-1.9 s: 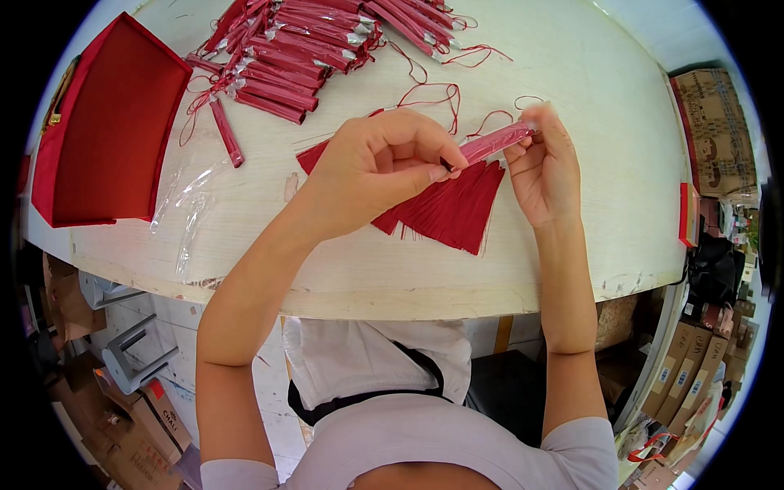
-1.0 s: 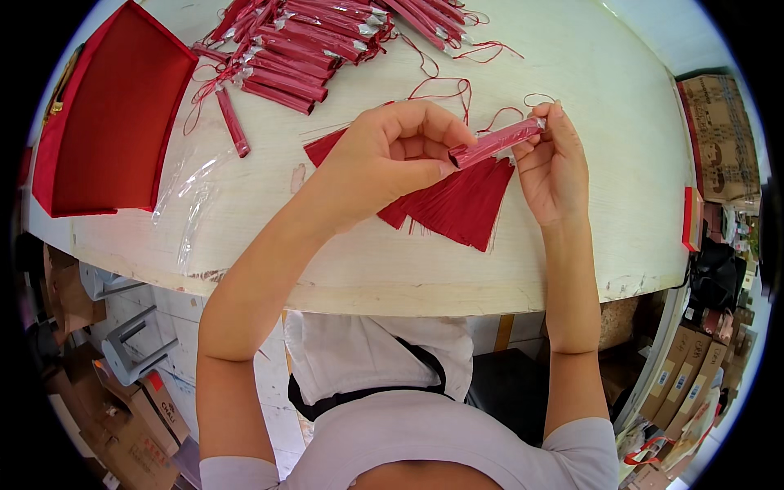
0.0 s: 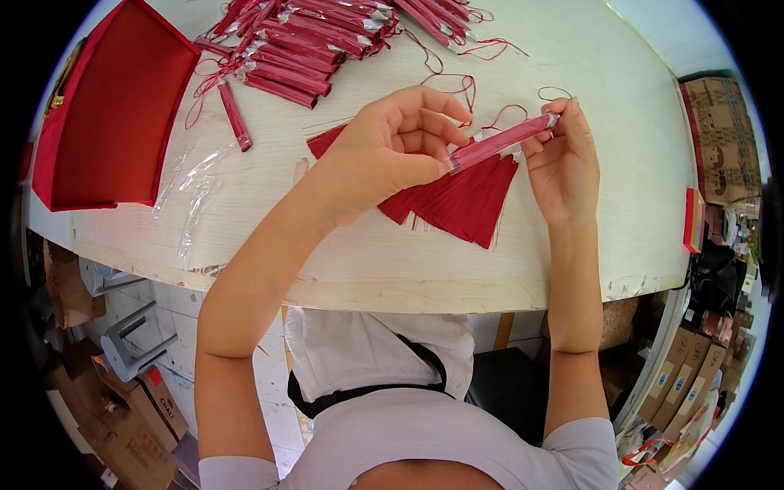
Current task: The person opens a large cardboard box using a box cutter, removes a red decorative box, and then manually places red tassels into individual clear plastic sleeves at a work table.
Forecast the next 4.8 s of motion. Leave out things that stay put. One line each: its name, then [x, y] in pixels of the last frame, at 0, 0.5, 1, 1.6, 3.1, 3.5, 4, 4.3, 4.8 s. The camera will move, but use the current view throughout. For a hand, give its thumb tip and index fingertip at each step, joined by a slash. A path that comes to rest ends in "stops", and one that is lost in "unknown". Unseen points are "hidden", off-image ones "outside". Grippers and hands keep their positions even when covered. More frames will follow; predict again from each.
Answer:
red tassel with silver cap: [505, 141] [546, 153] [487, 196] [487, 196] hidden hidden hidden hidden hidden
red tassel with silver cap: hidden hidden hidden hidden [486, 157] [508, 152] [461, 240] [482, 199] hidden
red tassel with silver cap: [325, 143] [325, 143] [325, 143] [434, 155] hidden hidden hidden hidden hidden
red tassel with silver cap: [397, 207] [397, 207] [397, 207] [445, 181] hidden hidden hidden hidden hidden
left hand: [444, 168]/[466, 122] [205, 189]/[206, 129] [224, 172]/[239, 120] [421, 142]/[440, 127] [500, 168]/[482, 167] [461, 174]/[461, 182] [204, 134]/[203, 104] [283, 96]/[293, 62] [322, 106]/[343, 85]
right hand: [577, 105]/[556, 110] [585, 108]/[571, 120] [509, 115]/[505, 100] [548, 106]/[546, 102] [543, 131]/[527, 140] [609, 115]/[578, 124] [577, 148]/[561, 187] [507, 124]/[512, 108] [517, 128]/[516, 108]

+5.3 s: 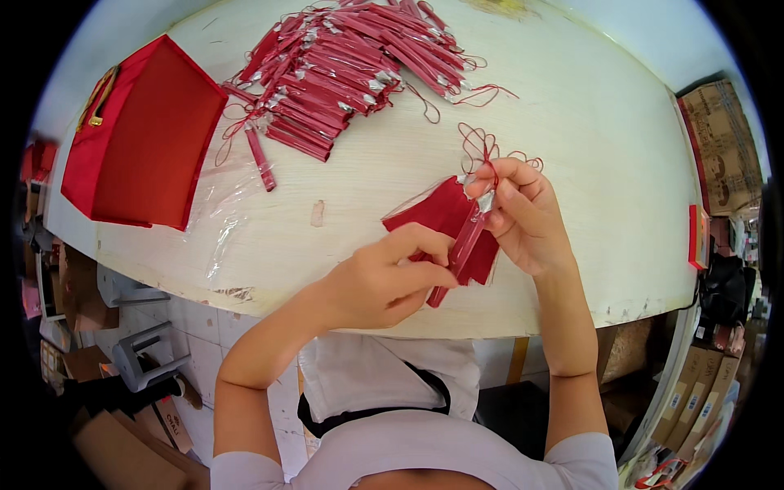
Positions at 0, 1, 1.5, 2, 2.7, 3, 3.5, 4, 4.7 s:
red tassel with silver cap: [462, 251] [484, 213] [477, 214] [478, 212] [472, 220] hidden hidden hidden hidden
red tassel with silver cap: [261, 159] [261, 159] [261, 159] [261, 159] [261, 159] [261, 159] [257, 158] [371, 229] [447, 273]
bunch of clear plastic sleeves: [224, 220] [224, 220] [247, 208] [233, 352] hidden hidden hidden hidden hidden
left hand: [424, 288]/[444, 284] [367, 258]/[370, 271] [253, 219]/[246, 184] [227, 373]/[227, 339] [234, 304]/[245, 273] [235, 245]/[232, 221] [254, 166]/[245, 130] [366, 242]/[387, 229] [422, 293]/[432, 301]
right hand: [507, 184]/[490, 165] [565, 168]/[564, 151] [524, 154]/[518, 148] [529, 152]/[525, 151] [519, 155]/[516, 158] [520, 156]/[519, 152] [523, 159]/[531, 139] [480, 213]/[467, 189] [507, 210]/[481, 244]

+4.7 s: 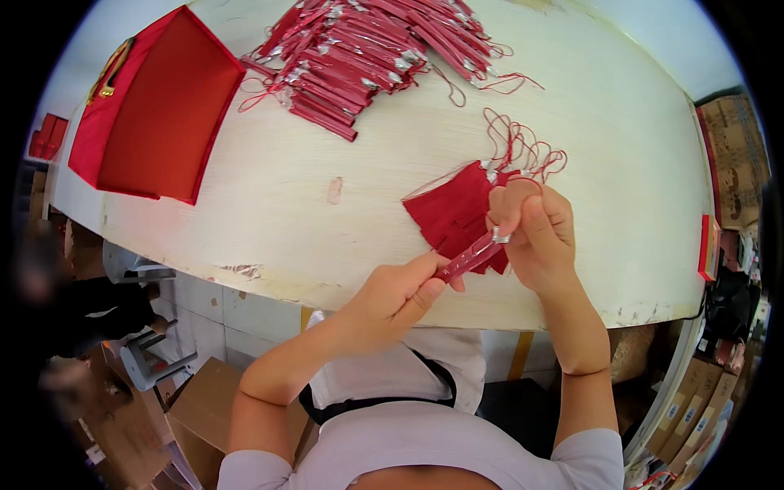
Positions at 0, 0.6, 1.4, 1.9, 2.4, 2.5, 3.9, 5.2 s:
red tassel with silver cap: [468, 258] [505, 222] [512, 227] hidden hidden hidden hidden hidden
red tassel with silver cap: hidden hidden [307, 39] [446, 232] [437, 267] [410, 261] [476, 218] [456, 199]
clear plastic sleeve: hidden hidden hidden [449, 233] [437, 271] [407, 265] [474, 217] [450, 200]
left hand: [442, 277]/[451, 287] [273, 343]/[281, 313] [317, 43]/[308, 32] [451, 172]/[439, 111] [489, 206]/[477, 167] [482, 199]/[477, 172] [445, 237]/[455, 218] [378, 212]/[377, 218]
right hand: [537, 196]/[507, 230] [541, 146]/[532, 158] [540, 141]/[540, 134] [519, 182]/[500, 161] [518, 188]/[501, 213] [529, 174]/[514, 208] [578, 150]/[569, 189] [576, 142]/[571, 176]

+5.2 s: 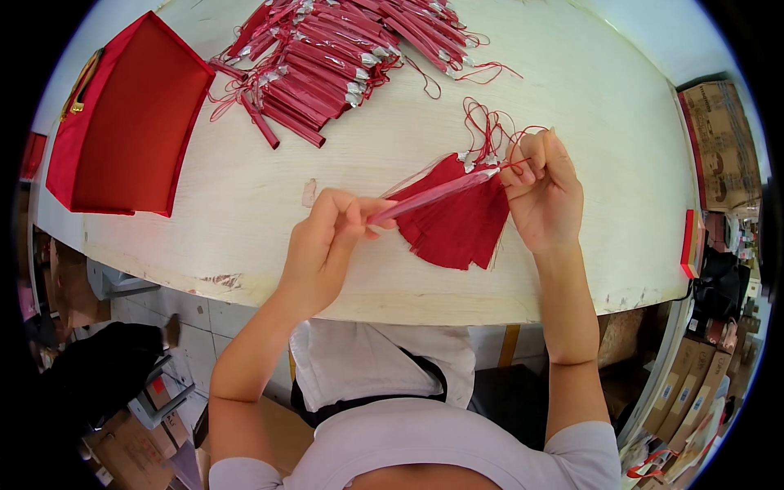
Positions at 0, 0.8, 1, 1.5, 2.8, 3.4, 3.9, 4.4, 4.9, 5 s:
red tassel with silver cap: [435, 195] [468, 190] [466, 179] [465, 166] [482, 152] [502, 236] [507, 230] [507, 230] hidden hidden
red tassel with silver cap: [261, 122] [261, 122] [261, 122] [261, 122] [261, 122] [261, 122] [261, 126] [240, 147] [399, 230] [435, 229]
clear plastic sleeve: [429, 197] [466, 192] [464, 181] [460, 168] [391, 178] hidden hidden hidden hidden hidden
left hand: [354, 213]/[354, 220] [432, 218]/[435, 192] [417, 206]/[419, 184] [406, 183]/[404, 175] [328, 177]/[335, 184] [199, 312]/[199, 314] [254, 129]/[256, 108] [243, 134]/[237, 123] [393, 230]/[390, 208] [420, 238]/[423, 217]
right hand: [558, 132]/[554, 167] [575, 129]/[567, 163] [579, 127]/[575, 158] [585, 130]/[580, 156] [599, 128]/[591, 155] [566, 128]/[561, 161] [534, 129]/[534, 126] [517, 144]/[516, 147] [455, 230]/[444, 203] [466, 206]/[456, 194]

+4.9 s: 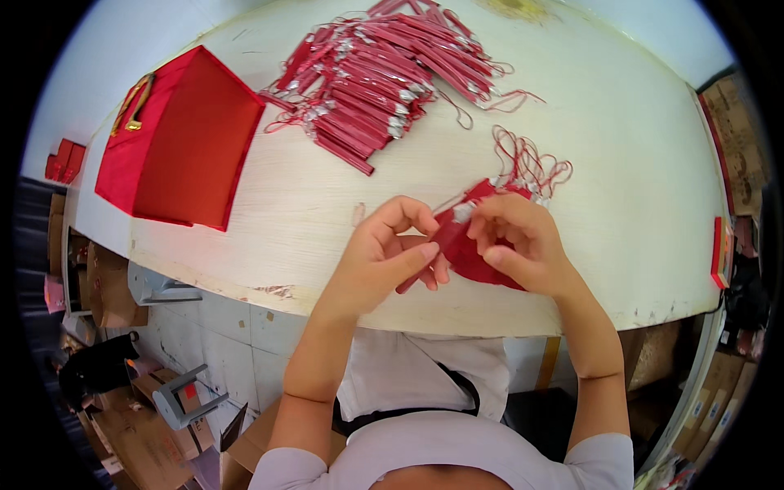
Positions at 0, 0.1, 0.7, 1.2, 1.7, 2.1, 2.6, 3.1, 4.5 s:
red tassel with silver cap: [435, 246] [467, 246] [489, 207] [481, 211] [486, 219] [488, 221] [487, 221] [487, 217] [492, 240]
left hand: [429, 246]/[427, 227] [453, 253]/[456, 235] [448, 250]/[452, 231] [432, 244]/[426, 224] [434, 244]/[437, 235] [442, 244]/[441, 247] [439, 245]/[438, 252] [435, 249]/[439, 233] [487, 242]/[486, 216]
right hand: [483, 246]/[473, 223] [492, 224]/[484, 214] [564, 160]/[541, 183] [551, 159]/[539, 188] [557, 173]/[544, 205] [557, 168]/[538, 186] [546, 166]/[518, 176] [544, 158]/[524, 177] [509, 212]/[509, 218]

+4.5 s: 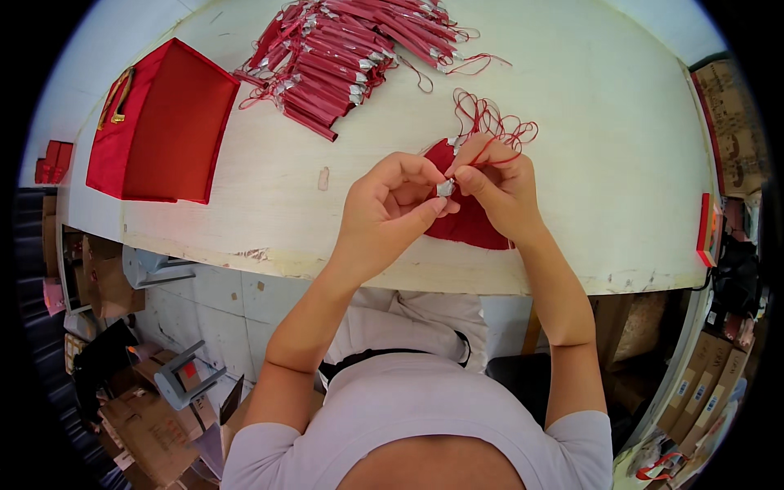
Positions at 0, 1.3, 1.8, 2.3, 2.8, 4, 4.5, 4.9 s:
red tassel with silver cap: [441, 196] [451, 200] [445, 199] [446, 205] [444, 206] [495, 200] stops
red tassel with silver cap: hidden hidden hidden hidden hidden hidden [306, 113] [368, 140]
left hand: [437, 199]/[436, 174] [411, 209]/[424, 205] [393, 245]/[391, 210] [385, 246]/[389, 223] [386, 245]/[387, 228] [289, 117]/[286, 99] [307, 116]/[306, 105] [339, 167]/[319, 170]
right hand: [459, 169]/[461, 175] [481, 147]/[475, 158] [498, 138]/[483, 147] [495, 138]/[481, 147] [492, 137]/[480, 146] [525, 117]/[531, 112] [538, 112]/[542, 112] [503, 135]/[499, 131]

